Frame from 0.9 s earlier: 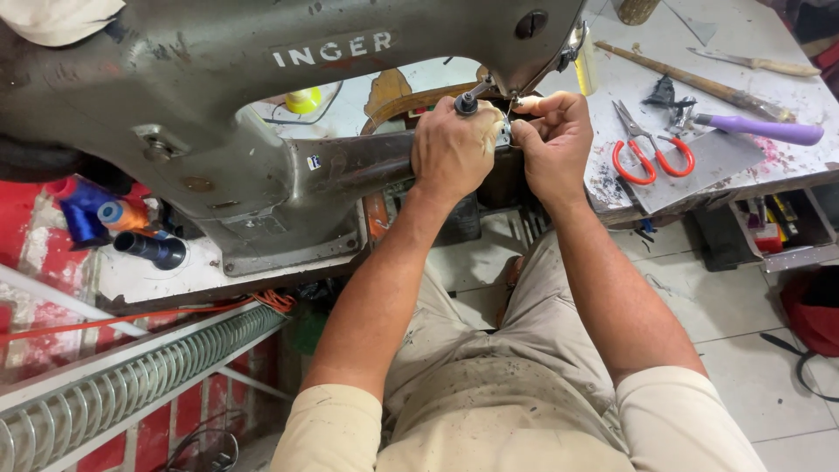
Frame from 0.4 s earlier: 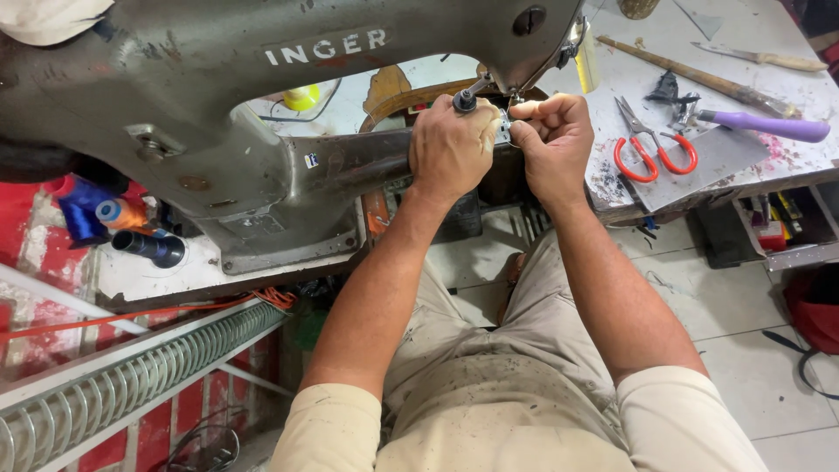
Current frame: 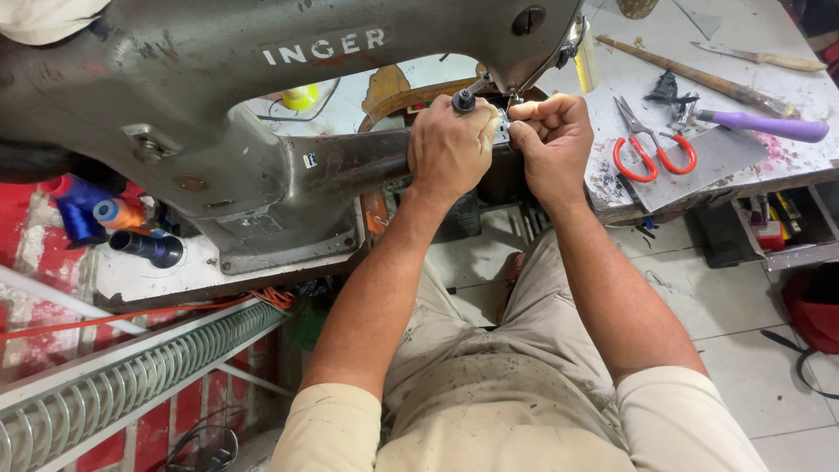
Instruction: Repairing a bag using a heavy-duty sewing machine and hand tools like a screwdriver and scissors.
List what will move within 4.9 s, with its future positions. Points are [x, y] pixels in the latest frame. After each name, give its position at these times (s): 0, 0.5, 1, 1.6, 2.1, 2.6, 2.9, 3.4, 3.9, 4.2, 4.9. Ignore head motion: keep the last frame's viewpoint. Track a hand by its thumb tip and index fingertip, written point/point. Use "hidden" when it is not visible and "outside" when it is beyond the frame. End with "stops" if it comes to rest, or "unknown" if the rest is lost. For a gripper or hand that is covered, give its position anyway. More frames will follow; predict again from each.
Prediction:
thin sewing thread: hidden hidden hidden hidden hidden hidden hidden [509, 149] [516, 190] [549, 144] [534, 176]
left hand: [493, 117]/[490, 126] [496, 116]/[494, 121] [499, 114]/[496, 122] [499, 113]/[495, 114] [496, 112]/[497, 123] [499, 114]/[496, 123] [499, 112]/[497, 120] [495, 118]/[494, 121] [506, 133]/[512, 128] [477, 143]/[479, 140] [528, 160]/[518, 166]
right hand: [513, 121]/[540, 109] [513, 121]/[541, 108] [509, 118]/[537, 102] [513, 112]/[542, 116] [514, 116]/[540, 105] [506, 110]/[532, 94] [511, 112]/[536, 105] [530, 140]/[554, 138] [549, 191]/[567, 191] [629, 157]/[652, 156] [555, 186]/[572, 177]

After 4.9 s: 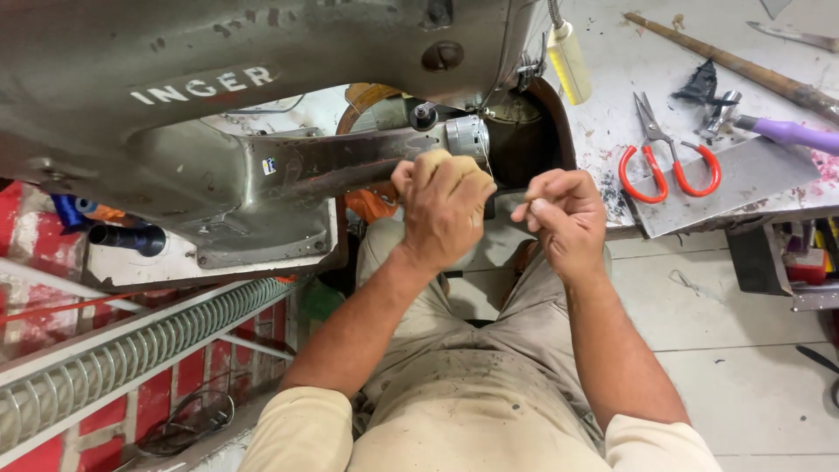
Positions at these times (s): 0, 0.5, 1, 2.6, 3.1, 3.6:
yellow and black screwdriver: [829, 240] [829, 240] [829, 240] [834, 242] outside [661, 203]
left hand: [495, 182]/[487, 185] [392, 139]/[356, 132] [393, 129]/[376, 130] unknown
right hand: [537, 203]/[556, 195] [481, 240]/[486, 225] [499, 320]/[493, 306] [838, 268]/outside outside [733, 204]/[788, 212]

